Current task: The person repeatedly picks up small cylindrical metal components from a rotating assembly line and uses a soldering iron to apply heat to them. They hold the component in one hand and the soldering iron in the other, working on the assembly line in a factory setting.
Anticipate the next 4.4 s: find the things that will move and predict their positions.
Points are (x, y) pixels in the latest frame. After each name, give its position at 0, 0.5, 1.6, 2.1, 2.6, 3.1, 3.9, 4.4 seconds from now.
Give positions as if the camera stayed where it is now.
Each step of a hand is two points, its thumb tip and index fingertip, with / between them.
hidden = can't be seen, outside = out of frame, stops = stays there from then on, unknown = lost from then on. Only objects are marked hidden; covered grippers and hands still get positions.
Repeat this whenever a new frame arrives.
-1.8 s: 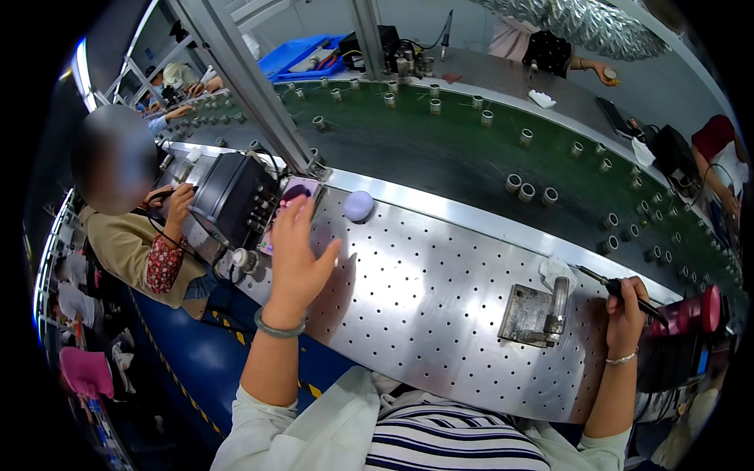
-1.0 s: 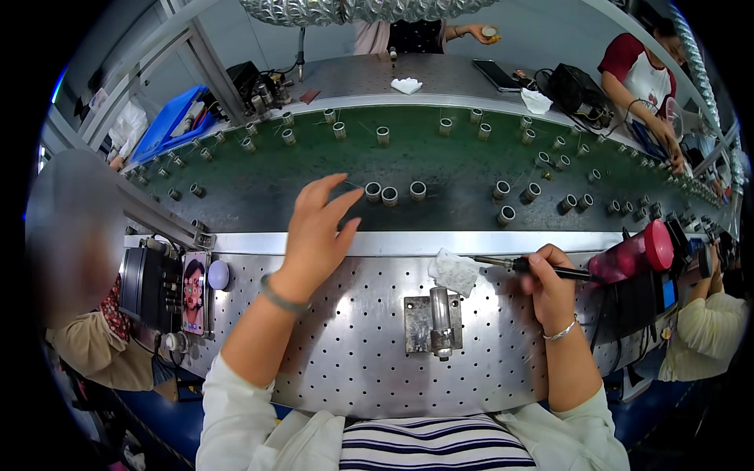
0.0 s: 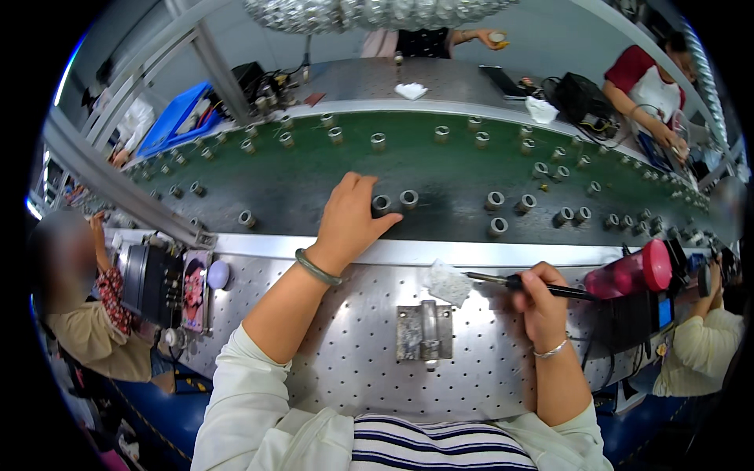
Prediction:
black-handled soldering iron: (521, 283) (505, 286) (549, 341) (533, 315) (518, 294) (539, 275) (534, 279) (519, 281)
small metal cylinder with wire leads: (381, 205) (346, 223) (340, 219) (338, 219) (335, 219) (333, 219) (322, 224) (313, 228)
small metal cylinder with wire leads: (409, 200) (409, 200) (409, 200) (409, 200) (409, 200) (409, 200) (409, 200) (372, 205)
left hand: (387, 212)/(376, 190) (348, 231)/(347, 219) (340, 223)/(332, 199) (333, 218)/(324, 197) (327, 217)/(314, 189) (339, 226)/(328, 186) (359, 216)/(340, 171) (362, 217)/(372, 195)
right hand: (525, 273)/(527, 282) (504, 277)/(503, 285) (528, 334)/(538, 324) (566, 361)/(574, 354) (512, 289)/(513, 291) (538, 264)/(538, 277) (543, 271)/(543, 280) (523, 271)/(521, 282)

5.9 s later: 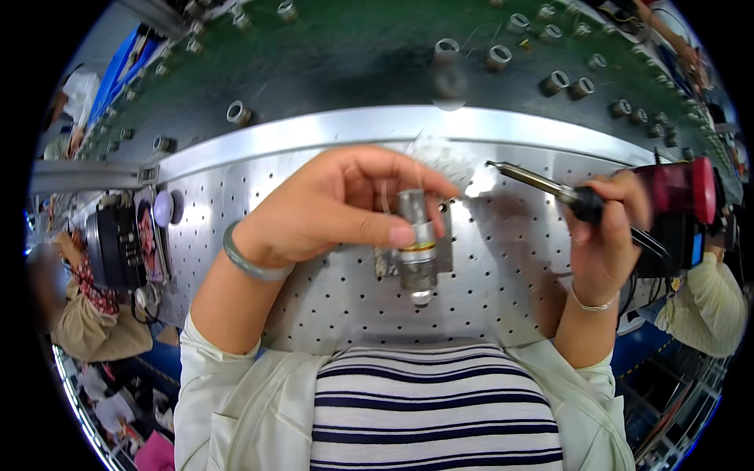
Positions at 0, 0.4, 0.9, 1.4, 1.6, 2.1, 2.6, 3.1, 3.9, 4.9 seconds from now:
black-handled soldering iron: (583, 203) (553, 271) (546, 270) (545, 270) (546, 270) (544, 266) (543, 267) (560, 257) (528, 252) (549, 261)
small metal cylinder with wire leads: (416, 241) (420, 245) (421, 245) (422, 243) (422, 243) (418, 241) (421, 243) (422, 244) (424, 255) (420, 244)
left hand: (415, 245)/(446, 192) (415, 248)/(433, 199) (412, 259)/(417, 237) (408, 264)/(409, 244) (408, 266)/(410, 246) (410, 250)/(439, 206) (422, 256)/(452, 167) (407, 256)/(445, 178) (408, 256)/(452, 173) (415, 254)/(448, 169)
right hand: (615, 211)/(595, 188) (572, 288)/(573, 247) (549, 294)/(563, 248) (547, 300)/(562, 254) (548, 299)/(561, 250) (547, 295)/(560, 248) (547, 293)/(559, 247) (576, 273)/(576, 235) (533, 257)/(536, 240) (559, 279)/(566, 239)

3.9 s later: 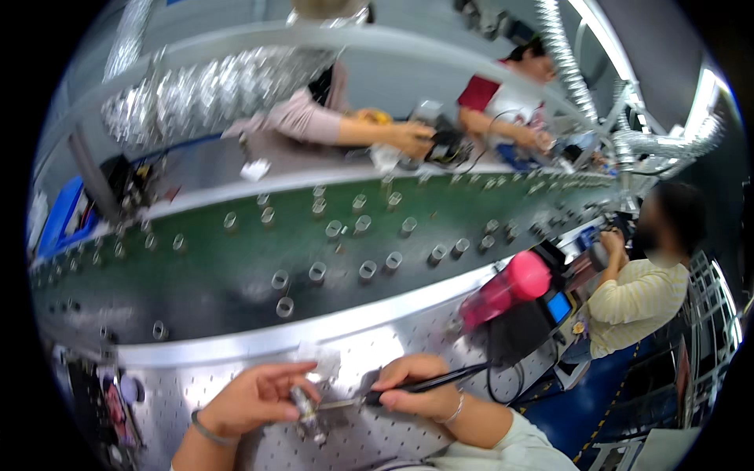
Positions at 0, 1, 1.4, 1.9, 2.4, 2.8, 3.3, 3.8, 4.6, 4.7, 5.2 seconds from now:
black-handled soldering iron: (379, 397) (388, 398) (388, 397) (386, 400) (388, 402) (388, 399) (404, 371) (393, 365) (389, 378) stops
small metal cylinder with wire leads: (306, 412) (316, 410) (317, 410) (316, 410) (315, 411) (314, 411) (154, 289) (118, 303) stops
small metal cylinder with wire leads: (285, 307) (285, 307) (285, 307) (285, 307) (285, 307) (285, 307) (285, 307) (285, 307) (207, 323) (207, 324) (208, 330)
small metal cylinder with wire leads: (279, 281) (279, 281) (279, 281) (279, 281) (279, 281) (279, 281) (279, 281) (279, 281) (279, 281) (249, 291) (297, 383)
left hand: (303, 416)/(318, 366) (307, 414)/(318, 363) (309, 413)/(318, 360) (308, 414)/(318, 361) (307, 416)/(313, 362) (308, 415)/(314, 361) (170, 292)/(162, 276) (171, 287)/(164, 267) (228, 319)/(212, 289) (252, 302)/(239, 271) (294, 383)/(302, 367)
right hand: (384, 399)/(382, 389) (396, 405)/(394, 383) (396, 406)/(395, 383) (395, 410)/(390, 386) (397, 413)/(392, 389) (398, 407)/(396, 383) (414, 368)/(417, 358) (401, 359)/(403, 355) (397, 375)/(399, 367) (395, 370)/(398, 363) (402, 372)/(402, 363)

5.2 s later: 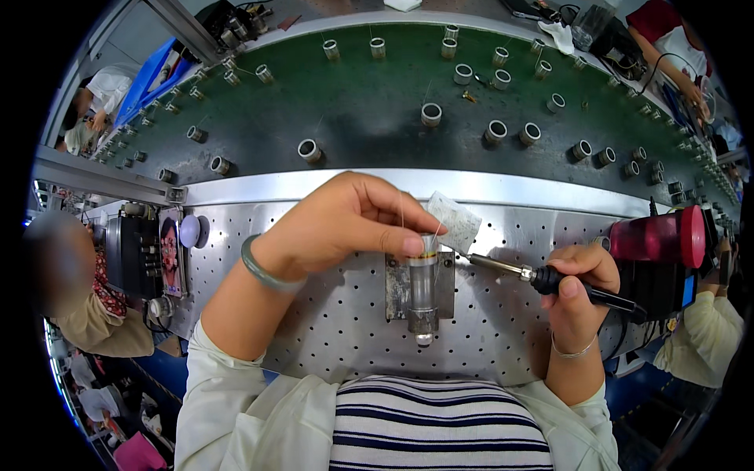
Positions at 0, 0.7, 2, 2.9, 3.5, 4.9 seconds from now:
black-handled soldering iron: (545, 279) (528, 313) (526, 314) (529, 315) (529, 315) (538, 306)
small metal cylinder with wire leads: (423, 250) (425, 294) (426, 293) (429, 293) (429, 292) (438, 291)
left hand: (417, 249)/(434, 227) (420, 302)/(436, 276) (421, 292)/(460, 239) (428, 304)/(463, 229) (426, 312)/(461, 229) (433, 292)/(465, 221)
right hand: (565, 280)/(563, 267) (535, 325)/(543, 298) (528, 331)/(539, 298) (530, 335)/(543, 299) (531, 332)/(542, 299) (546, 323)/(553, 290)

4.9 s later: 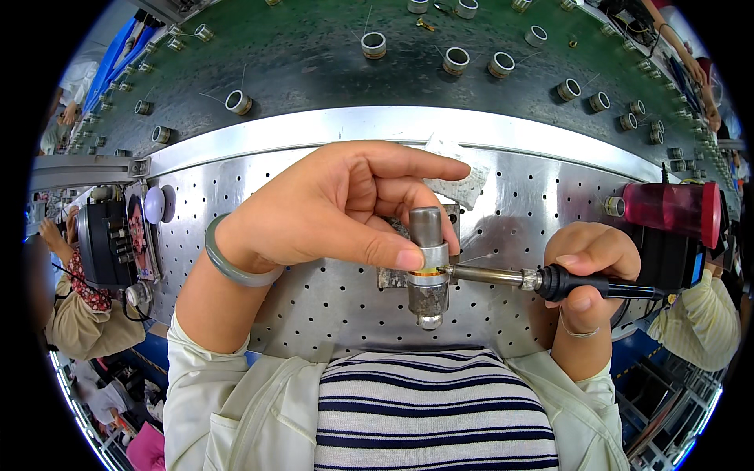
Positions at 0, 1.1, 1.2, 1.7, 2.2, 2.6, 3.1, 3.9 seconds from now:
black-handled soldering iron: (554, 281) (557, 284) (556, 285) (547, 287) (577, 255) (560, 242) (561, 236) (531, 218)
small metal cylinder with wire leads: (430, 264) (438, 264) (436, 264) (424, 264) (312, 101) (164, 90) (156, 87) (156, 87)
small metal cylinder with wire leads: (373, 46) (373, 46) (373, 46) (373, 46) (373, 46) (373, 46) (373, 46) (322, 73)
left hand: (423, 265)/(461, 170) (433, 270)/(461, 174) (431, 271)/(458, 174) (424, 274)/(452, 175) (316, 117)/(329, 61) (180, 83)/(168, 73) (306, 80)/(289, 38) (333, 112)/(313, 84)
right hand: (563, 303)/(571, 262) (563, 307)/(573, 263) (561, 306)/(571, 262) (555, 303)/(566, 265) (606, 262)/(596, 239) (584, 245)/(578, 227) (584, 236)/(580, 225) (541, 215)/(541, 211)

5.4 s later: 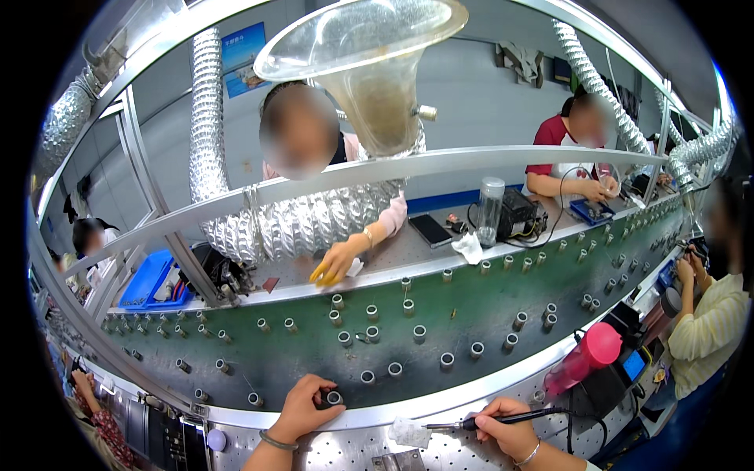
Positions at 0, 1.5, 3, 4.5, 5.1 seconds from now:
black-handled soldering iron: (474, 423) (477, 426) (471, 459) (466, 465) (470, 465)
small metal cylinder with wire leads: (368, 378) (356, 377) outside stops
left hand: (342, 408)/(335, 390) (355, 383)/(353, 371) (395, 466)/(408, 442) outside/(388, 470) outside
right hand: (477, 420)/(479, 419) (483, 420)/(485, 419) (480, 458)/(481, 445) outside/(472, 454) outside/(475, 455)

